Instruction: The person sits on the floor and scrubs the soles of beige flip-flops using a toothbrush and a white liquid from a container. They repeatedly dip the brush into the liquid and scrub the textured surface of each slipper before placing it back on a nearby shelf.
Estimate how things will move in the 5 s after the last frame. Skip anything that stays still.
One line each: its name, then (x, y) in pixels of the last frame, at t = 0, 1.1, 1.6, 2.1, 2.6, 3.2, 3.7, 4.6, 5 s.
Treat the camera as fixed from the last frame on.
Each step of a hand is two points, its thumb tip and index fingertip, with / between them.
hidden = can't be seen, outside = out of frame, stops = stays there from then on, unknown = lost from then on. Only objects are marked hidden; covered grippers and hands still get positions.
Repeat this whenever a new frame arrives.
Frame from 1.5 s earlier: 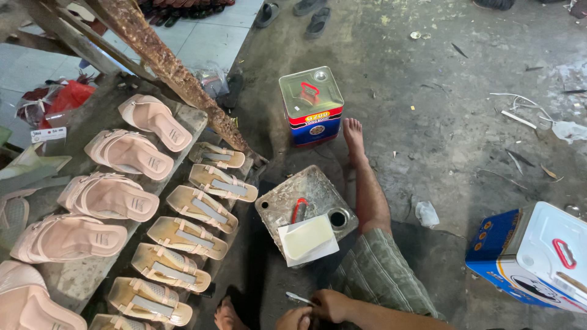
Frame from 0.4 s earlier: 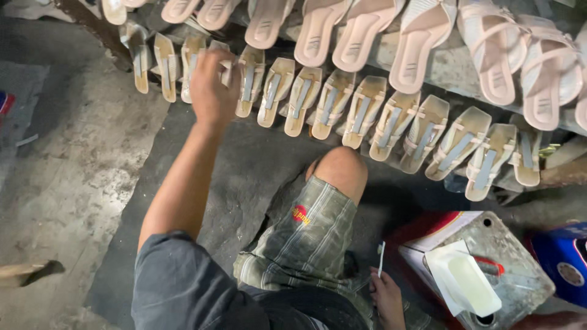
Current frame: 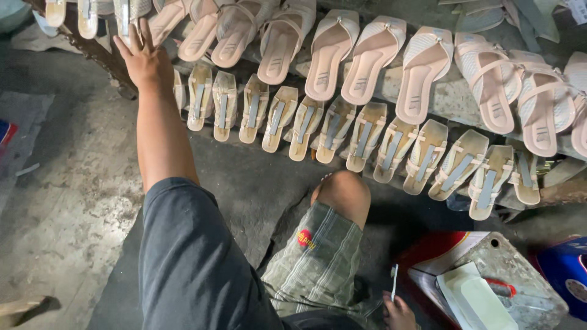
white and blue toothbrush: (393, 282) outside (516, 324) outside outside outside outside outside outside
beige sandal with woven strap: (168, 19) (462, 297) (387, 309) (385, 270) (427, 292) (435, 305) (438, 318) outside outside
left hand: (163, 50)/(159, 41) (421, 280)/(433, 262) (414, 281)/(413, 258) (429, 310)/(430, 249) outside/(460, 322) outside outside/(482, 323) outside/(485, 313) outside/(489, 312)
right hand: (378, 288)/(376, 283) outside/(442, 321) outside outside outside outside outside outside outside

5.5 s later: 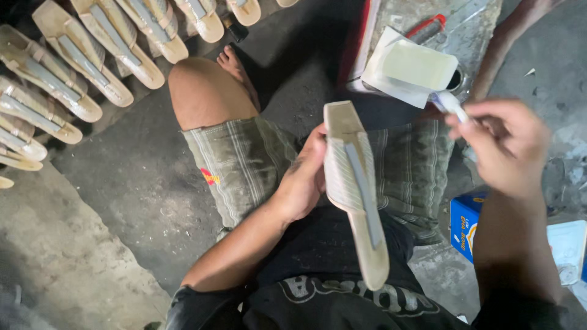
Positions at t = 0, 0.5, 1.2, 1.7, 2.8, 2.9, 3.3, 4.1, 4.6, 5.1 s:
white and blue toothbrush: (460, 113) (441, 83) (391, 172) (407, 158) (378, 179) (396, 158) (427, 78) (392, 179) (404, 195) (405, 187)
beige sandal with woven strap: (355, 191) (331, 173) (372, 186) (375, 202) (331, 181) (325, 174) (339, 179) (367, 177) (357, 162) (360, 167)
left hand: (322, 144)/(348, 127) (303, 142)/(324, 126) (357, 176)/(354, 125) (364, 197)/(367, 142) (301, 149)/(321, 119) (294, 138)/(316, 116) (318, 159)/(319, 119) (358, 179)/(338, 111) (353, 169)/(318, 102) (359, 177)/(325, 105)
right hand: (467, 123)/(472, 110) (456, 96)/(456, 92) (400, 174)/(404, 166) (421, 162)/(420, 151) (394, 183)/(391, 172) (407, 164)/(405, 155) (439, 82)/(440, 78) (401, 180)/(402, 172) (414, 191)/(415, 182) (415, 186)/(419, 178)

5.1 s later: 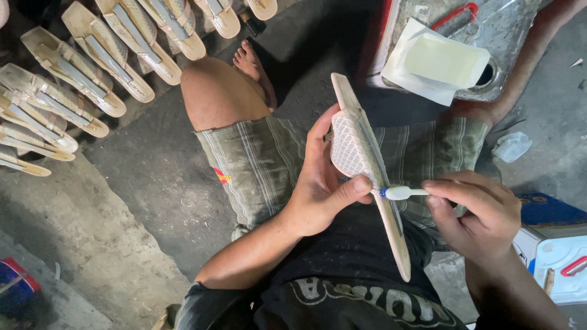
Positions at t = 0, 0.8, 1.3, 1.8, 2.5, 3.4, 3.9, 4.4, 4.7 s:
white and blue toothbrush: (417, 192) (458, 238) (520, 176) (449, 63) (394, 185) (402, 193) (433, 124) (422, 144) (419, 161)
beige sandal with woven strap: (369, 172) (361, 137) (392, 123) (336, 116) (365, 166) (365, 141) (380, 172) (376, 177) (380, 169)
left hand: (367, 183)/(335, 106) (342, 131)/(315, 91) (367, 145)/(364, 94) (358, 154)/(318, 91) (364, 172)/(358, 169) (371, 146)/(360, 122) (368, 197)/(382, 153) (366, 190)/(379, 145) (367, 182)/(382, 135)
right hand: (428, 191)/(432, 183) (411, 224)/(442, 196) (450, 157)/(470, 155) (458, 72)/(458, 65) (404, 194)/(401, 185) (406, 198)/(408, 188) (435, 133)/(442, 119) (432, 148)/(440, 141) (427, 160)/(436, 154)

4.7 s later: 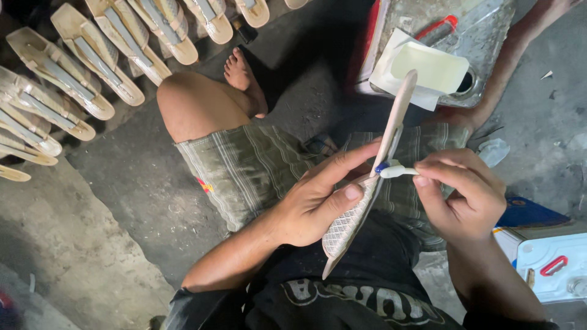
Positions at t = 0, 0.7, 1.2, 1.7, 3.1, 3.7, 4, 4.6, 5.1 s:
white and blue toothbrush: (410, 171) (395, 191) (444, 80) (409, 169) (444, 74) (426, 165) (409, 167) (401, 192) (403, 207)
beige sandal with woven strap: (371, 179) (364, 167) (343, 148) (364, 147) (350, 153) (367, 138) (379, 145) (376, 134) (370, 132)
left hand: (358, 192)/(374, 146) (344, 173)/(358, 133) (326, 135)/(341, 137) (355, 160)/(368, 155) (330, 139)/(347, 144) (347, 168)/(357, 153) (363, 187)/(370, 168) (361, 175)/(369, 158) (355, 172)/(364, 156)
right hand: (418, 170)/(426, 165) (410, 190)/(416, 184) (457, 87)/(457, 84) (418, 175)/(416, 163) (461, 87)/(457, 82) (434, 175)/(432, 161) (414, 174)/(417, 164) (407, 190)/(413, 184) (412, 200)/(416, 195)

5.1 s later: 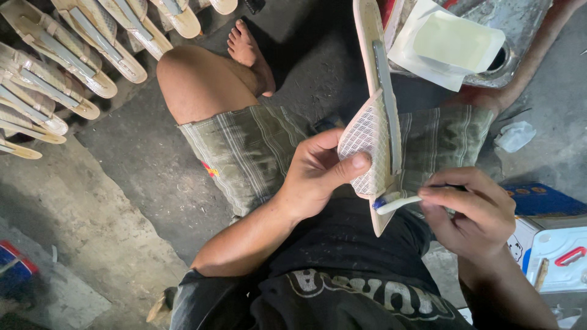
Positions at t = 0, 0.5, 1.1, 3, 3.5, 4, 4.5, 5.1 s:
white and blue toothbrush: (411, 199) (463, 95) (494, 75) hidden (390, 106) (390, 144) (389, 142) (390, 146)
beige sandal with woven strap: (378, 119) (403, 155) (408, 146) hidden outside stops
left hand: (361, 162)/(371, 145) (367, 198)/(381, 168) (389, 195)/(383, 160) outside outside outside outside outside
right hand: (420, 192)/(426, 187) (435, 120)/(432, 123) (453, 144)/(445, 111) (352, 85)/(361, 83) (358, 113)/(371, 110) (356, 154)/(369, 157) (359, 152)/(370, 153) (360, 154)/(369, 159)

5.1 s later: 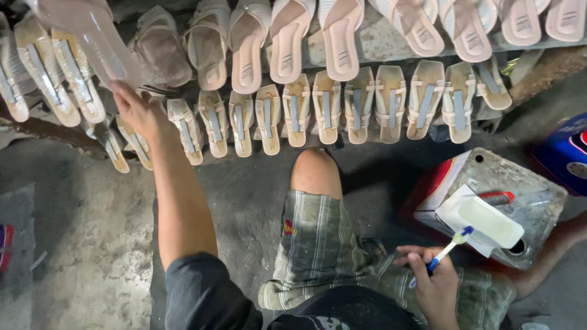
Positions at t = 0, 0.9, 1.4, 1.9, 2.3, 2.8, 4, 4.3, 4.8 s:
white and blue toothbrush: (442, 255) (463, 261) (490, 226) (508, 228) (448, 264) (459, 264) (455, 284) (456, 277) (466, 282)
beige sandal with woven strap: (90, 35) (413, 213) (386, 253) (405, 222) (423, 224) (426, 224) (454, 248) (454, 249) (461, 264)
left hand: (114, 84)/(121, 71) (376, 229)/(383, 233) (367, 215)/(380, 207) (410, 256)/(389, 191) (422, 264)/(418, 238) (427, 265)/(428, 255) (444, 301)/(440, 226) (445, 299)/(440, 225) (447, 299)/(446, 224)
right hand: (415, 253)/(422, 260) (423, 282)/(440, 271) (488, 243)/(503, 235) (524, 248)/(522, 239) (456, 284)/(456, 269) (464, 277)/(471, 268) (462, 284)/(469, 277) (462, 283)/(470, 274) (473, 285)/(481, 277)

